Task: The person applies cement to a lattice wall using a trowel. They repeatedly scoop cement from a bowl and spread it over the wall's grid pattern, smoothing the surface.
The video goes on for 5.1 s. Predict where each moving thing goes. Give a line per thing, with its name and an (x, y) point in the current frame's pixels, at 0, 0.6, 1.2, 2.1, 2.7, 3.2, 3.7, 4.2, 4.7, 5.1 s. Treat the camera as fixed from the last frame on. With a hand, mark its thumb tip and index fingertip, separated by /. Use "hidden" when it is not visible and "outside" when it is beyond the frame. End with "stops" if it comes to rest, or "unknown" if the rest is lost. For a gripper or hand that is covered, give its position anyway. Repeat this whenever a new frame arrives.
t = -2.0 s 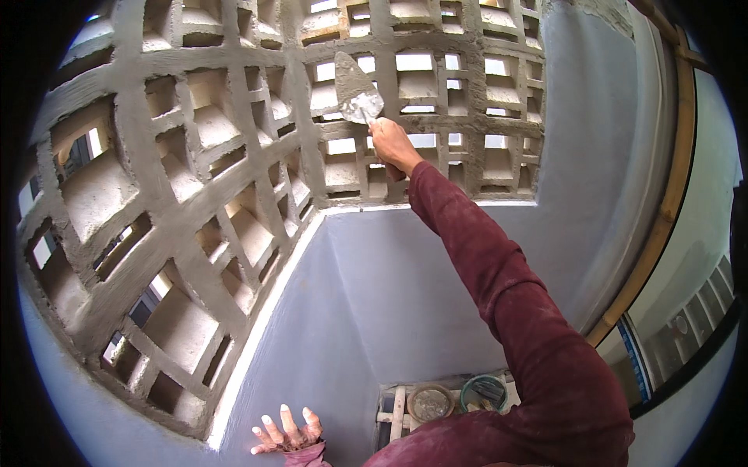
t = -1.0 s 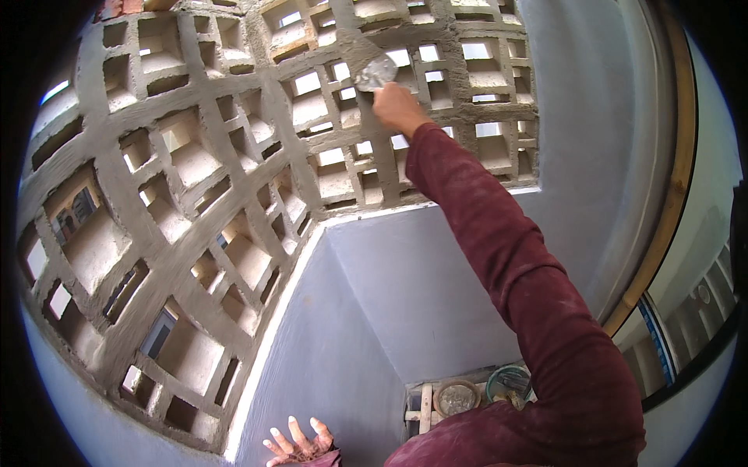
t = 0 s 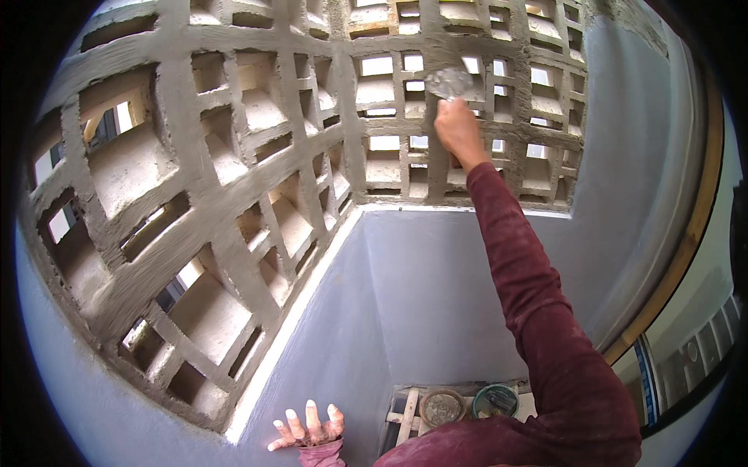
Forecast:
pointed metal trowel: (450, 84) (415, 80) (526, 94) (566, 95) (514, 82) (513, 86) (529, 171) (528, 422) (509, 391) (492, 416)
left hand: (327, 409)/(307, 404) (327, 415)/(307, 409) (320, 407)/(300, 401) (313, 398)/(290, 392) (309, 400)/(287, 396) (308, 397)/(284, 391) (303, 412)/(283, 408) outside outside outside
right hand: (444, 105)/(445, 110) (415, 104)/(422, 108) (528, 116)/(526, 121) (571, 126)/(569, 130) (520, 107)/(518, 112) (519, 108)/(520, 113) (541, 207)/(537, 224) (531, 432)/(537, 437) (515, 407)/(521, 407) (503, 426)/(507, 420)

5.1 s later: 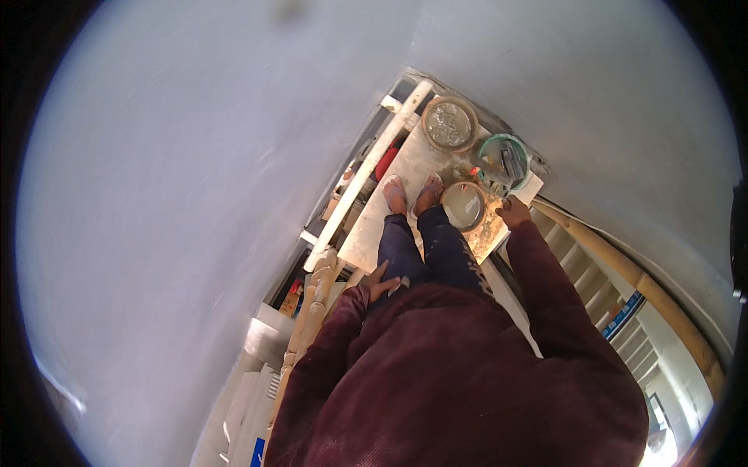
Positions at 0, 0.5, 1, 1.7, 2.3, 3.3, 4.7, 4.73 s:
pointed metal trowel: (497, 187) (460, 146) (455, 132) (456, 134) (458, 136) (456, 133) (450, 141) (450, 142)
left hand: (399, 278)/(388, 259) (418, 274)/(406, 256) (416, 263)/(407, 254) (489, 129)/(461, 107) (580, 118)/(556, 70) (413, 255)/(409, 250) (406, 253)/(403, 250) (406, 253)/(403, 250)
right hand: (499, 210)/(506, 205) (466, 162)/(472, 158) (454, 144)/(456, 154) (461, 152)/(466, 155) (459, 163)/(465, 166) (462, 149)/(467, 147) (473, 151)/(472, 145) (473, 151)/(472, 146)

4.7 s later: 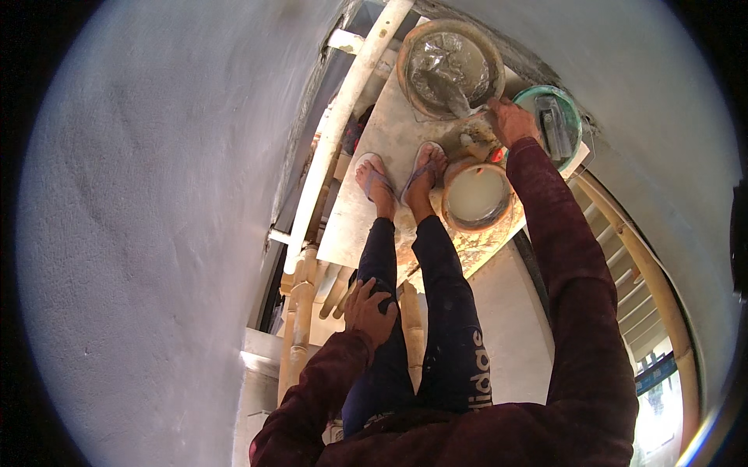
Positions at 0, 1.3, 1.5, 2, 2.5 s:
pointed metal trowel: (456, 98) (439, 105) (453, 112) (479, 139) (569, 240)
left hand: (393, 307)/(388, 295) (378, 308)/(372, 297) (377, 306)/(371, 295) (376, 300)/(367, 284) (382, 308)/(364, 274)
right hand: (496, 116)/(494, 105) (450, 142)/(456, 129) (460, 146)/(466, 134) (476, 164)/(487, 158) (556, 292)/(568, 274)

